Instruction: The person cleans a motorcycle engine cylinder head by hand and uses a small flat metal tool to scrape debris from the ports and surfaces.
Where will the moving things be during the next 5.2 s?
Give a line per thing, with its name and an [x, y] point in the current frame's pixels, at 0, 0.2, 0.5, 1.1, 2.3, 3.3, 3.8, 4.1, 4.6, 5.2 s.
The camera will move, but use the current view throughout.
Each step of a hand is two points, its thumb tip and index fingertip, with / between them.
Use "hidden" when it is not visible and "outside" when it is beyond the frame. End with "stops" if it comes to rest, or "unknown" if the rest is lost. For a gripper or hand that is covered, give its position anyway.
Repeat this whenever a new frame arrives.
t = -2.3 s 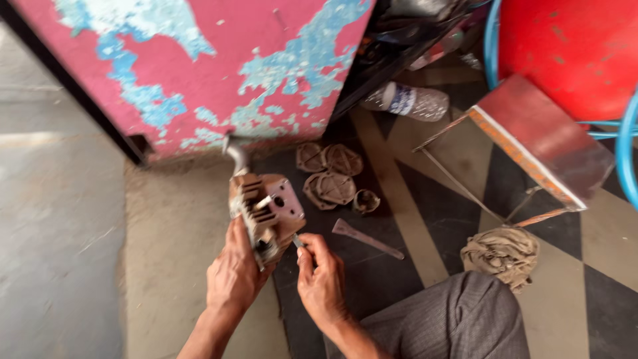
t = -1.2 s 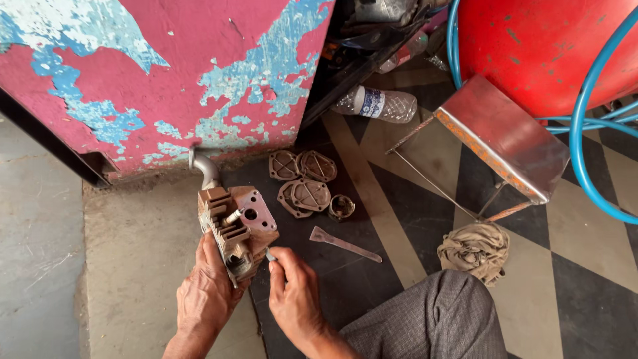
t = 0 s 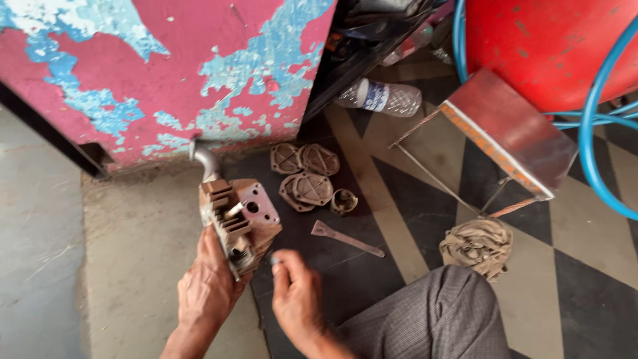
small flat metal scraper blade: [274, 261] [279, 246] [282, 246] [278, 247] [278, 247] [270, 253] [276, 247] [272, 250] [281, 242] [273, 248]
right hand: [278, 263]/[276, 256] [285, 254]/[284, 246] [288, 254]/[286, 244] [280, 252]/[279, 247] [279, 254]/[279, 248] [272, 257]/[273, 251] [277, 255]/[277, 249] [273, 258]/[274, 251] [280, 251]/[280, 245] [274, 259]/[274, 252]

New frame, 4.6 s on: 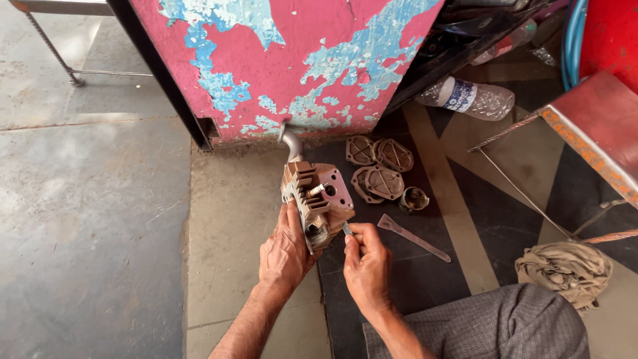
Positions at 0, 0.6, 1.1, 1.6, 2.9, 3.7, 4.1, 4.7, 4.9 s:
small flat metal scraper blade: [347, 229] [339, 233] [341, 232] [340, 232] [339, 235] [336, 218] [336, 221] [332, 212] [333, 211]
right hand: [345, 237]/[346, 232] [339, 243]/[339, 237] [337, 241]/[337, 236] [342, 236]/[341, 231] [342, 239]/[341, 236] [347, 226]/[344, 218] [347, 225]/[344, 218] [338, 218]/[336, 212] [340, 216]/[338, 210]

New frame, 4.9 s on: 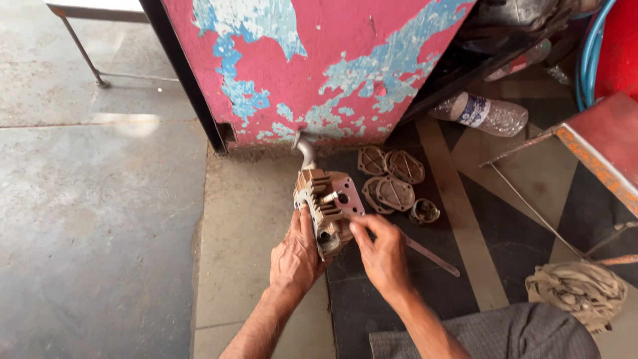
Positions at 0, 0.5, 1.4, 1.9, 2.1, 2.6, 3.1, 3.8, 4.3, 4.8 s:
small flat metal scraper blade: [347, 219] [342, 225] [362, 261] [334, 247] [332, 246] [332, 249] [324, 251] [326, 253] [338, 253] [356, 261]
left hand: [327, 258]/[300, 205] [325, 266]/[301, 205] [334, 208]/[325, 182] [318, 213]/[305, 179] [322, 217]/[307, 180] [315, 198]/[304, 177] stops
right hand: [353, 225]/[351, 219] [350, 231]/[349, 223] [371, 268]/[366, 254] [338, 258]/[337, 248] [330, 257]/[329, 252] [331, 259]/[333, 253] [326, 257]/[325, 255] [330, 261]/[329, 255] [341, 263]/[340, 254] [363, 269]/[361, 261]

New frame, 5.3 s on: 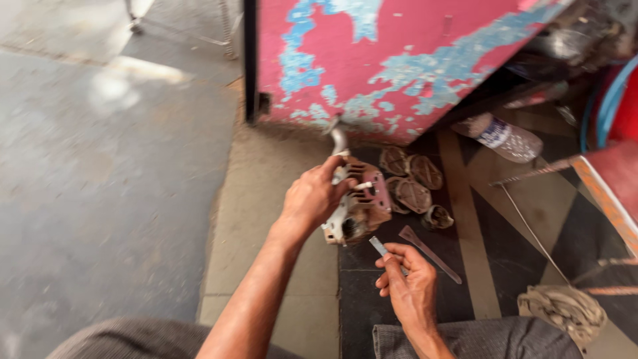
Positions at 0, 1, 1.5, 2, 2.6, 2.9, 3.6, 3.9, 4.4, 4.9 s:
small flat metal scraper blade: [379, 246] [379, 231] [375, 233] [367, 236] [369, 236] [369, 235] [369, 235] [369, 235] stops
right hand: [386, 255]/[382, 248] [385, 242]/[381, 228] [377, 244]/[374, 231] [369, 247]/[370, 233] stops

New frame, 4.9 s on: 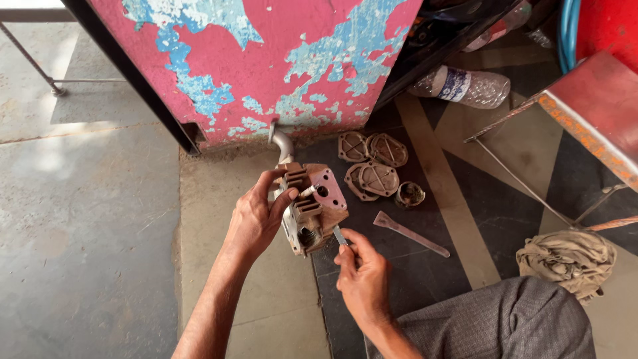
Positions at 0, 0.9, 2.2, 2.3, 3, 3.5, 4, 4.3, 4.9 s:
small flat metal scraper blade: [340, 237] [347, 231] [321, 246] [331, 244] [319, 233] [312, 236] stops
left hand: [294, 190]/[283, 169] [297, 188]/[284, 169] [296, 182]/[290, 173] [303, 181]/[285, 166] [314, 195]/[294, 164] [315, 197]/[293, 165] stops
right hand: [339, 251]/[337, 234] [355, 232]/[352, 227] [331, 251]/[328, 245] [340, 254]/[333, 244] [325, 243]/[319, 232] [318, 241]/[313, 234] [322, 240]/[315, 232] [321, 240]/[315, 233] [316, 238]/[309, 231]

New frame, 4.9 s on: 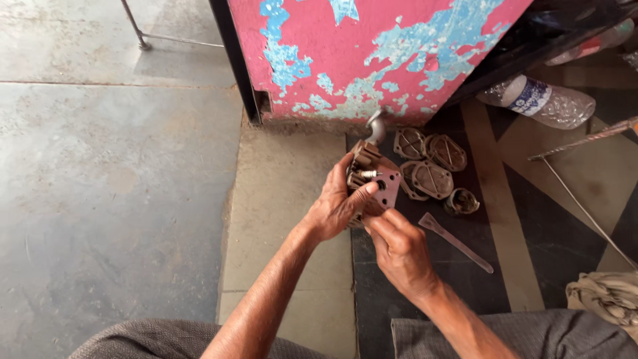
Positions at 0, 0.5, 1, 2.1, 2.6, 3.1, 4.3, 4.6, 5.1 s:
finned engine cylinder head: [373, 183] [371, 183] [371, 184] [371, 183] [370, 181] [370, 181] [372, 181] [353, 173] [359, 175]
small flat metal scraper blade: [367, 224] [366, 226] hidden [364, 224] [382, 224] [371, 222] [394, 195] [381, 167] [404, 155]
left hand: [374, 187]/[353, 149] [373, 187]/[353, 149] [373, 186]/[353, 150] [371, 185]/[350, 148] [369, 185]/[351, 148] [370, 185]/[350, 149] [370, 180]/[344, 160] [371, 199]/[338, 176] [371, 205]/[349, 162]
right hand: [367, 224]/[362, 216] [375, 232]/[370, 224] [365, 227]/[362, 219] [371, 228]/[364, 221] [387, 232]/[384, 223] [375, 227]/[370, 219] [395, 202]/[388, 206] [386, 172]/[382, 174] [408, 166]/[400, 163]

